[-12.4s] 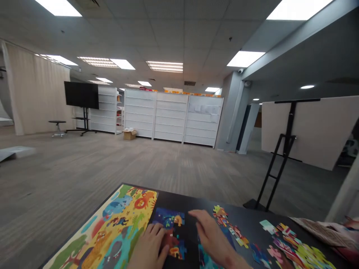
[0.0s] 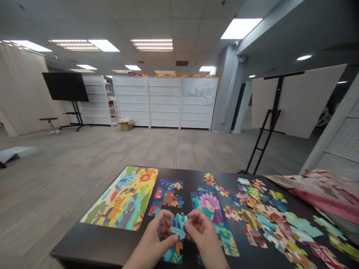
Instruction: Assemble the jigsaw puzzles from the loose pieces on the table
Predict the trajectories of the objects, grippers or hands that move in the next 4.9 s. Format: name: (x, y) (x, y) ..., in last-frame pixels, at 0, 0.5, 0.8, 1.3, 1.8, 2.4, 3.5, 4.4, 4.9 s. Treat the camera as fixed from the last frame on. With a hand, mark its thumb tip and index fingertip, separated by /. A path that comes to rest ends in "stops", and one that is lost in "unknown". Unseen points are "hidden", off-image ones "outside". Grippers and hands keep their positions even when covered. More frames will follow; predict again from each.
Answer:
blue leaf-patterned puzzle piece: (179, 225) (147, 241) (150, 242) (146, 243) (152, 226) (157, 211) (154, 218) (157, 225) (157, 235)
brown puzzle piece: hidden (166, 224) (166, 224) (166, 224) (166, 224) (166, 224) (164, 209) (166, 214) (166, 215)
joined teal foliage puzzle pieces: (173, 253) (165, 246) (164, 247) (163, 247) (160, 244) (164, 234) (167, 238) (167, 238) (174, 249)
left hand: (179, 236)/(175, 220) (140, 242)/(150, 224) (142, 247)/(159, 232) (144, 255)/(153, 243) (146, 221)/(152, 216) (147, 229)/(158, 213) (147, 230)/(156, 218) (148, 244)/(160, 230) (153, 242)/(162, 233)
right hand: (185, 220)/(187, 219) (174, 262)/(168, 245) (173, 263)/(169, 246) (173, 263)/(168, 245) (171, 258)/(173, 245) (172, 237)/(174, 233) (171, 215)/(165, 213) (177, 222)/(169, 221) (171, 260)/(174, 250)

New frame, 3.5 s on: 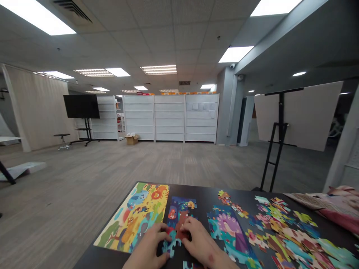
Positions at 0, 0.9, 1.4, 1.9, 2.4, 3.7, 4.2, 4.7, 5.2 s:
blue leaf-patterned puzzle piece: (170, 244) (174, 252) (175, 265) hidden hidden hidden hidden hidden hidden
brown puzzle piece: (181, 232) (185, 238) stops
joined teal foliage puzzle pieces: (190, 265) (190, 265) outside (184, 265) (185, 263) (180, 262) (181, 262) (191, 268) outside
left hand: (163, 258)/(172, 243) outside/(177, 259) outside/(180, 262) outside/(178, 264) outside/(179, 266) outside/(176, 256) outside/(181, 255) outside/(181, 256) outside/(184, 258)
right hand: (187, 240)/(181, 237) (196, 249)/(186, 247) outside outside outside/(192, 267) outside/(183, 265) outside/(184, 268) (221, 252)/(211, 250) outside

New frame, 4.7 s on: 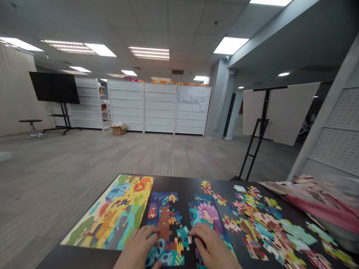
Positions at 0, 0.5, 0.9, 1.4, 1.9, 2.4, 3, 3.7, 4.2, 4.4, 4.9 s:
joined teal foliage puzzle pieces: (168, 256) (167, 256) (165, 255) (165, 256) (164, 256) (164, 256) (165, 259) (166, 264) (169, 261) stops
turquoise and white puzzle piece: (184, 236) (184, 232) (184, 232) (184, 232) (184, 232) (184, 232) (184, 232) (184, 232) (185, 241) (188, 243) (187, 245)
left hand: (153, 262)/(159, 245) (152, 262)/(162, 246) (153, 264)/(161, 246) (156, 268)/(164, 251) outside/(161, 246) (151, 264)/(157, 254) (154, 265)/(157, 259) (162, 267)/(167, 255) outside/(166, 256) (159, 267)/(164, 255) outside/(165, 258)
right hand: (198, 238)/(189, 237) outside/(178, 259) (179, 265)/(175, 261) (181, 263)/(173, 260) (180, 262)/(173, 259) (179, 264)/(172, 258) (171, 259)/(172, 259) (178, 265)/(172, 258) (193, 260)/(181, 234) (191, 258)/(182, 237) (197, 260)/(184, 240)

